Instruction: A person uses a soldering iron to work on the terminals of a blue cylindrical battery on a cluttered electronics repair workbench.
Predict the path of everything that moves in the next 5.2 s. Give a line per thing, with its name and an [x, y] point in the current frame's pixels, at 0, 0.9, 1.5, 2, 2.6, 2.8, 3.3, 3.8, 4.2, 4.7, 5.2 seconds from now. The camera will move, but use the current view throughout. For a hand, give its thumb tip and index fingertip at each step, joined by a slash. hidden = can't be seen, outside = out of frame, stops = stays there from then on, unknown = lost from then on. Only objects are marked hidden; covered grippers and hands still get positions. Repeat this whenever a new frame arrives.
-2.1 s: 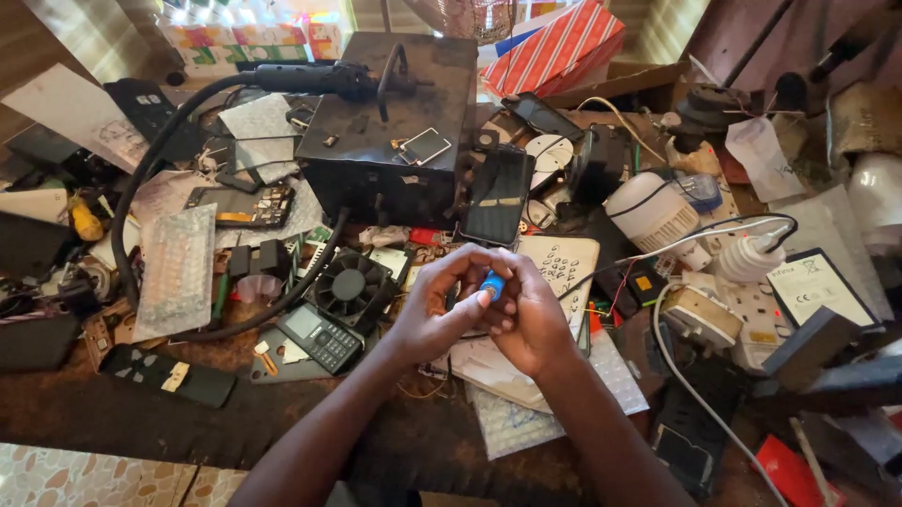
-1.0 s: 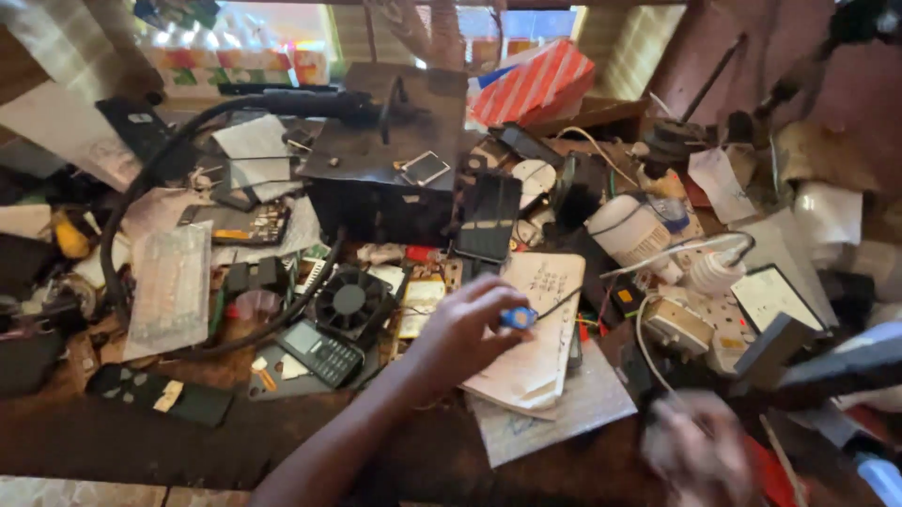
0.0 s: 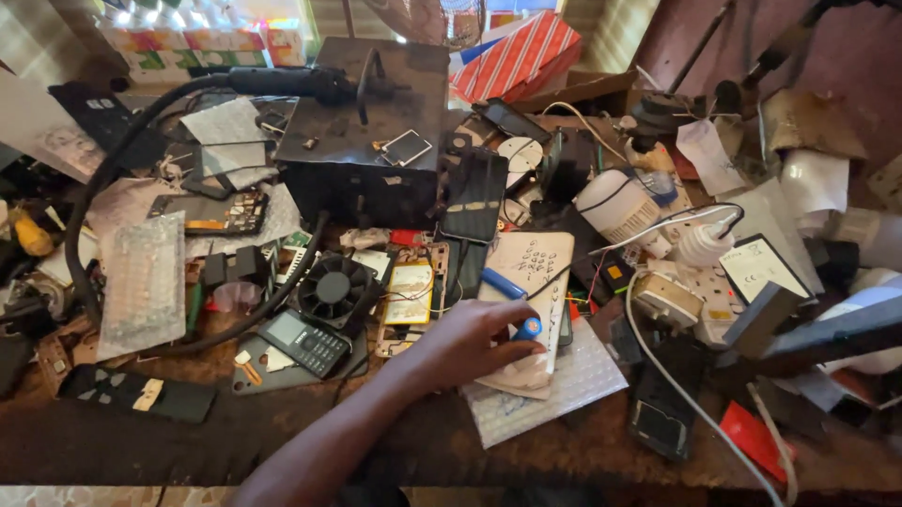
blue-handled soldering iron: [802, 385] [649, 268] [640, 269] [637, 268] [638, 269] [638, 270] [639, 271] [641, 278] [644, 284] stops
left hand: [534, 350]/[535, 322] [527, 347]/[512, 338] stops

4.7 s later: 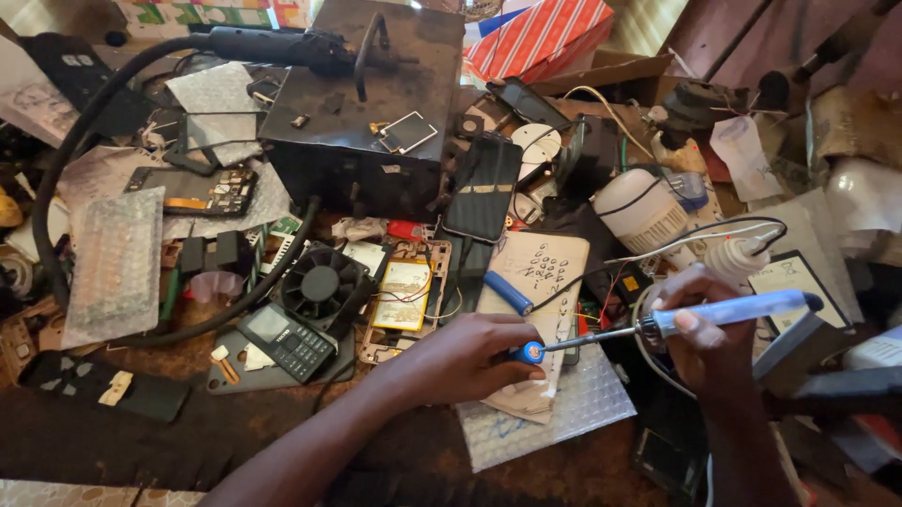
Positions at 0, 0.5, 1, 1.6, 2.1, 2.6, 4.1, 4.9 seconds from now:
blue cylindrical battery: [528, 352] [530, 352] [531, 352] [529, 349] [509, 323] [509, 325] [512, 326] [523, 349]
blue-handled soldering iron: [679, 320] [682, 320] [682, 320] [684, 322] [686, 306] [648, 318] [648, 329] [730, 315]
left hand: [543, 377]/[519, 365] [544, 377]/[525, 364] [543, 378]/[525, 365] [542, 373]/[521, 361] [516, 346]/[521, 320] [513, 342]/[519, 320] [517, 338]/[525, 328] [524, 381]/[538, 339]
right hand: [678, 318]/[665, 310] [682, 320]/[669, 308] [681, 318]/[668, 308] [684, 320]/[670, 311] [662, 315]/[672, 293] [618, 322]/[620, 303] [616, 337]/[613, 322] [732, 319]/[712, 295]

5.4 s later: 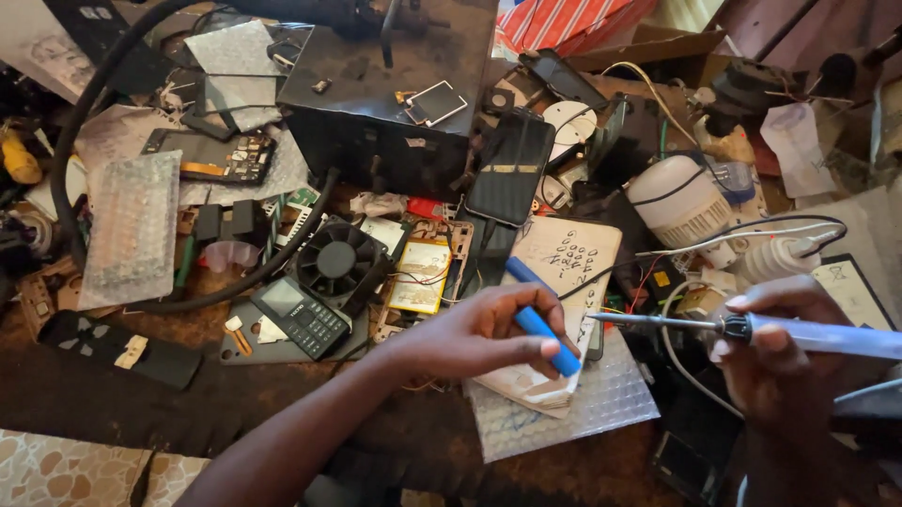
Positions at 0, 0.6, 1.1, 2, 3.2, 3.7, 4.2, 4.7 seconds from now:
blue cylindrical battery: [547, 341] [513, 295] [519, 303] [521, 305] [532, 349] stops
blue-handled soldering iron: [768, 331] [679, 331] [667, 328] [659, 336] [722, 379] [709, 371] [697, 370] [726, 367]
left hand: [555, 349]/[562, 336] [518, 297]/[521, 294] [516, 284]/[525, 293] [520, 287]/[528, 293] [519, 313]/[549, 321] [523, 311]/[540, 334] stops
right hand: [763, 330]/[742, 306] [648, 327]/[657, 315] [635, 322]/[647, 314] [626, 329]/[638, 316] [687, 373]/[689, 356] [676, 369]/[680, 353] [665, 364]/[665, 349] [693, 362]/[696, 348]

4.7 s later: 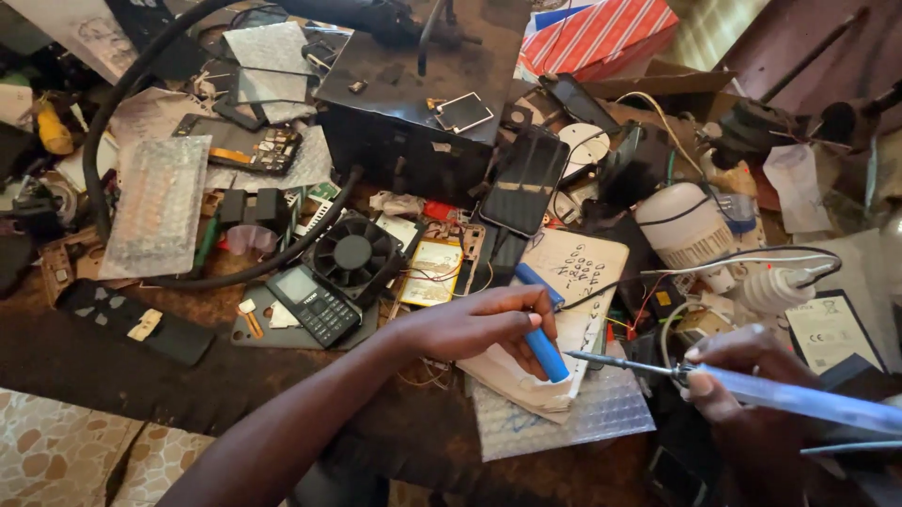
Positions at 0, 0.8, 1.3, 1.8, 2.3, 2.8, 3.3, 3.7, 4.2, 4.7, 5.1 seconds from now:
blue cylindrical battery: [544, 352] [546, 357] [548, 359] [547, 361] [547, 361] [547, 361] [548, 363] [547, 354] [514, 323] stops
blue-handled soldering iron: [730, 383] [693, 379] [722, 382] [700, 377] [700, 377] [699, 381] [703, 380] [710, 374] [682, 360] [657, 382] [658, 379]
left hand: [542, 318]/[549, 340] [546, 324]/[551, 342] [547, 325]/[556, 341] [548, 327]/[555, 347] [550, 327]/[558, 347] [551, 326]/[559, 347] [551, 328]/[559, 349] [550, 324]/[557, 341] [514, 342]/[521, 321] [513, 345]/[516, 327] [519, 349]/[516, 330]
right hand: [698, 376]/[701, 364] [660, 364]/[665, 361] [686, 369]/[693, 359] [664, 364]/[671, 357] [665, 364]/[674, 356] [664, 367]/[673, 358] [667, 366]/[674, 356] [678, 359]/[686, 351] [652, 344]/[657, 346] [626, 366]/[632, 360] [627, 363]/[633, 361]

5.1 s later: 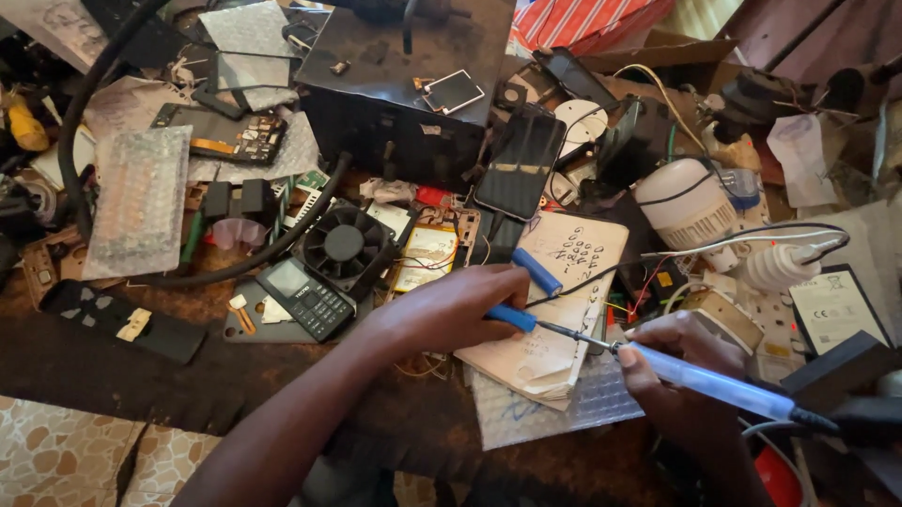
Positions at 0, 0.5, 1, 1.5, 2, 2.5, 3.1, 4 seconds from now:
blue cylindrical battery: [512, 317] [513, 317] [513, 316] [517, 315] [518, 314] [528, 350] [525, 355] [521, 362]
blue-handled soldering iron: [658, 363] [658, 361] [658, 364] [652, 375] [661, 375] [756, 374] [749, 374] [684, 392]
left hand: [516, 336]/[511, 317] [515, 337]/[512, 316] [518, 335]/[512, 314] [519, 335]/[514, 313] [524, 336]/[517, 316] [543, 381]/[547, 361] [534, 395]/[541, 366] [523, 396]/[532, 378]
right hand: [626, 348]/[632, 345] [626, 342]/[631, 344] [624, 345]/[629, 346] [620, 353]/[622, 354] [633, 355]/[635, 357] [756, 360]/[736, 345] [741, 360]/[730, 346] [655, 378]/[646, 379]

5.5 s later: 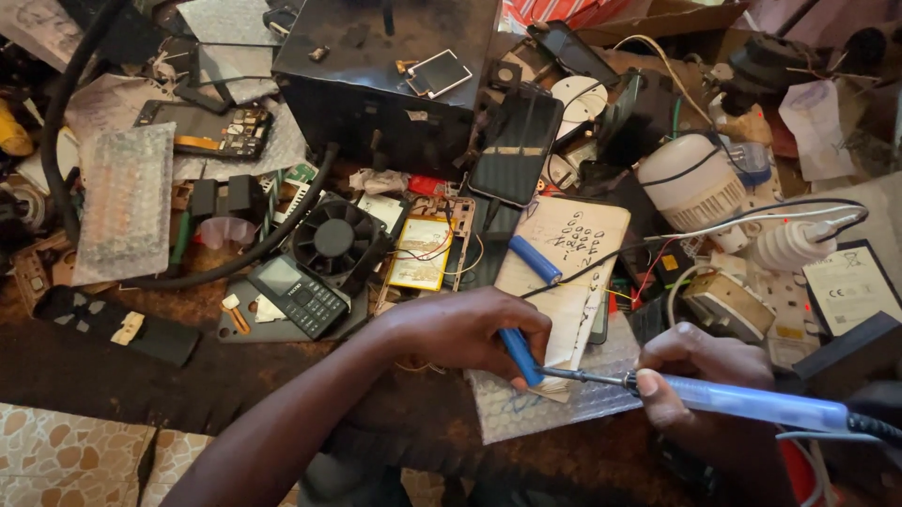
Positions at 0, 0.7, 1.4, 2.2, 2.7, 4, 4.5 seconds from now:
blue cylindrical battery: [520, 356] [522, 354] [530, 345] [540, 309] [524, 315] hidden hidden
blue-handled soldering iron: [681, 389] [670, 387] [764, 375] [762, 369] [756, 369] outside outside
left hand: [522, 388]/[532, 370] [523, 385]/[535, 367] [538, 390]/[550, 358] [544, 328]/[540, 328] [534, 290]/[528, 325] [554, 306]/[533, 347] [538, 309]/[521, 346]
right hand: [642, 375]/[649, 385] [632, 376]/[639, 381] [764, 361]/[741, 349] [749, 348]/[731, 336] [740, 350]/[725, 336] outside outside

